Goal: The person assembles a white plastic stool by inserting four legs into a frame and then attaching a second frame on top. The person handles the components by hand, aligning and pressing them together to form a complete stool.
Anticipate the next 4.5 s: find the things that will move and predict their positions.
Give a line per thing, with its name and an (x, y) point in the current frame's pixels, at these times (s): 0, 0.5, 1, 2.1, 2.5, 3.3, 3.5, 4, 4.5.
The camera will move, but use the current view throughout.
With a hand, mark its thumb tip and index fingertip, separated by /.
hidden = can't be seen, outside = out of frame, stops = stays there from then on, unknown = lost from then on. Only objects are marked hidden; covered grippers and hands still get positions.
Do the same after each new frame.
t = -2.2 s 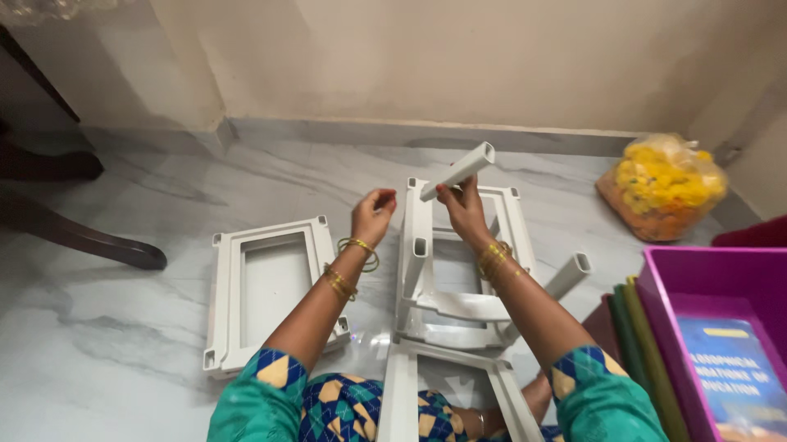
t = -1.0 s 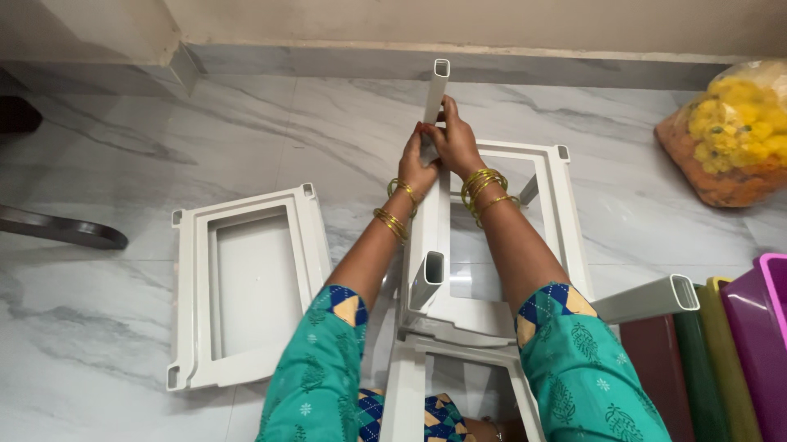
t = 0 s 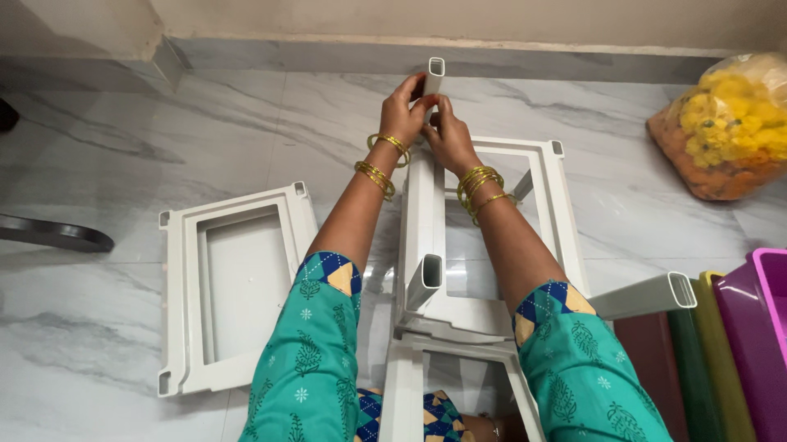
white rectangular plastic frame: (465, 405) (465, 405) (465, 405) (492, 414) (490, 411) (468, 402) (466, 402) (479, 408) (484, 412)
left hand: (432, 97)/(425, 75) (432, 101)/(422, 79) (405, 213)/(375, 185) (431, 391)/(428, 363) (424, 382)/(424, 362) (419, 384)/(419, 364) (420, 383)/(421, 362) (425, 385)/(425, 365) (434, 373)/(434, 355)
right hand: (422, 127)/(433, 99) (425, 137)/(432, 108) (446, 195)/(451, 158) outside outside outside (749, 399)/(745, 374) (734, 405)/(737, 357) outside

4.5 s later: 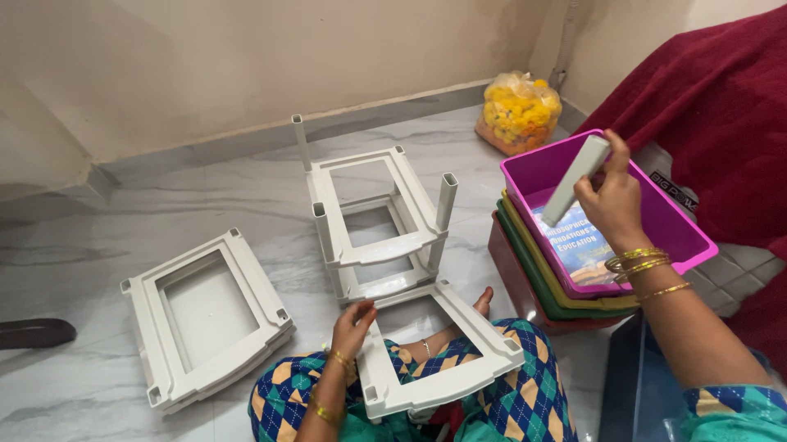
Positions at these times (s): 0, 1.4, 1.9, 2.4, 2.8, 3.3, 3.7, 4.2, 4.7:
white plastic leg: (574, 182) (405, 115) (400, 116) stops
left hand: (374, 312)/(372, 303) (420, 246)/(412, 225) (419, 245)/(410, 223) (421, 244)/(411, 223) (392, 143)/(383, 133) (398, 140)/(391, 130) (395, 143)/(390, 133) stops
right hand: (583, 177)/(609, 135) (412, 121)/(421, 108) (406, 123)/(412, 108) (398, 128)/(404, 116) (394, 128)/(400, 117) stops

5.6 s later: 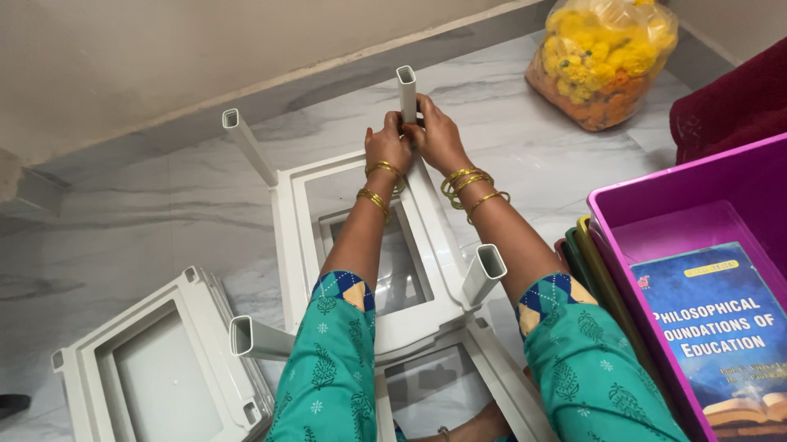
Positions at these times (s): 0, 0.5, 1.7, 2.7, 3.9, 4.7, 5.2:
white plastic leg: (407, 104) (407, 109) (401, 164) stops
white rectangular plastic frame: (445, 399) (445, 399) (468, 415) (459, 426) outside outside outside
left hand: (406, 135)/(401, 118) (411, 145)/(399, 122) (382, 406)/(371, 385) (393, 424)/(369, 387) outside outside outside
right hand: (409, 124)/(414, 96) (407, 127)/(414, 103) (552, 426)/(545, 397) outside outside outside outside

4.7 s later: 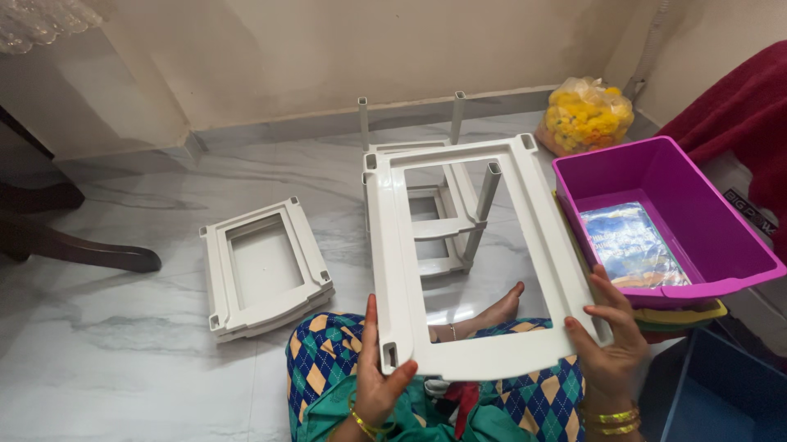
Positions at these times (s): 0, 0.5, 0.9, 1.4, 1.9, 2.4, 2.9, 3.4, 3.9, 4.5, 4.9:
white rectangular plastic frame: (473, 252) (439, 214) (438, 138) (419, 112) (421, 128) (421, 124) (420, 124) (417, 126) (420, 126) stops
left hand: (413, 362)/(373, 300) (373, 306)/(340, 255) (377, 195)/(353, 170) (361, 181)/(343, 149) (361, 183)/(350, 157) (363, 179)/(348, 158) (365, 179)/(351, 158) (357, 186)/(349, 166) (360, 186)/(355, 167) (370, 188)/(364, 169) (374, 193)/(363, 170)
right hand: (566, 322)/(582, 311) (532, 303)/(544, 261) (538, 179)/(544, 161) (503, 168)/(512, 151) (499, 179)/(508, 160) (497, 176)/(512, 158) (513, 174)/(518, 161) (502, 178)/(512, 162) (494, 187)/(512, 161) (502, 189)/(520, 167) (513, 176)/(516, 165)

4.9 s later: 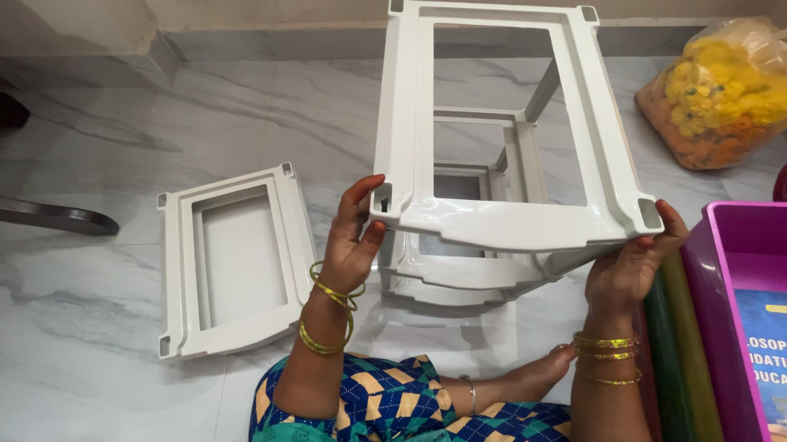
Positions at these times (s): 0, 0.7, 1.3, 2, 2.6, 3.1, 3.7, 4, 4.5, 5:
white plastic leg: (542, 91) (542, 91) (542, 91) (542, 91) (540, 96) (539, 150) (547, 142) stops
white rectangular plastic frame: (503, 117) (503, 116) (500, 117) (494, 121) (496, 121) (485, 178) (513, 178) (508, 185) (507, 188) (505, 195)
white plastic stool base with legs: (469, 198) (469, 198) (469, 198) (469, 198) (466, 202) (457, 260) (460, 261) (462, 250) stops
left hand: (392, 226)/(379, 176) (399, 229)/(378, 173) (406, 225)/(379, 194) (395, 228)/(354, 184) (380, 210)/(391, 203) (376, 258)/(371, 230) (387, 245)/(372, 209) (388, 243)/(376, 207) stops
right hand: (650, 239)/(655, 209) (657, 239)/(658, 207) (615, 257)/(653, 213) (618, 266)/(652, 206) (565, 219)/(554, 207) (563, 272)/(552, 260) (590, 122)/(635, 64) (586, 109)/(602, 73) (583, 104)/(606, 73) (566, 105)/(588, 77)

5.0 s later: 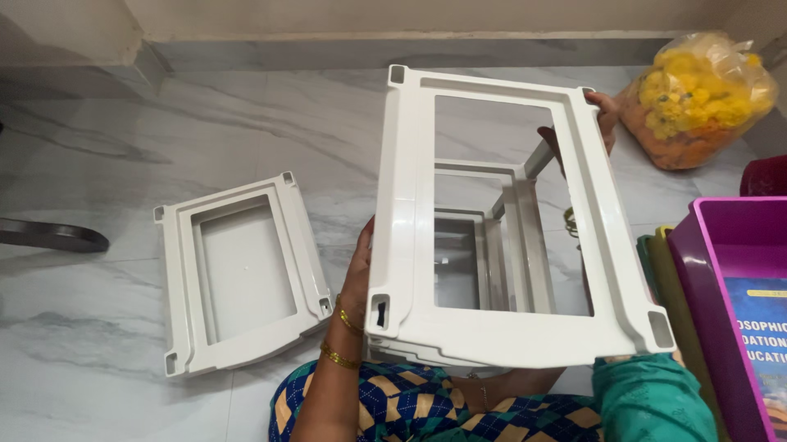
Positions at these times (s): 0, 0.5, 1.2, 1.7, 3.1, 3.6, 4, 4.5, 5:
white rectangular plastic frame: (504, 205) (501, 201) (530, 205) (553, 188) (556, 185) (549, 185) (556, 182) (520, 204) (509, 223)
left hand: (396, 255)/(384, 219) (396, 257)/(387, 222) (401, 256)/(381, 207) (404, 256)/(389, 208) (404, 255)/(390, 209) (405, 255)/(392, 209) (405, 255)/(392, 208) (402, 255)/(386, 208) (358, 254)/(354, 223)
right hand: (560, 120)/(580, 93) (558, 122)/(579, 94) (375, 67)/(396, 38) (404, 75)/(412, 73) (411, 88)/(408, 86) (392, 83)/(406, 71) (404, 85)/(412, 69) (348, 76)/(362, 37) (577, 284)/(575, 240)

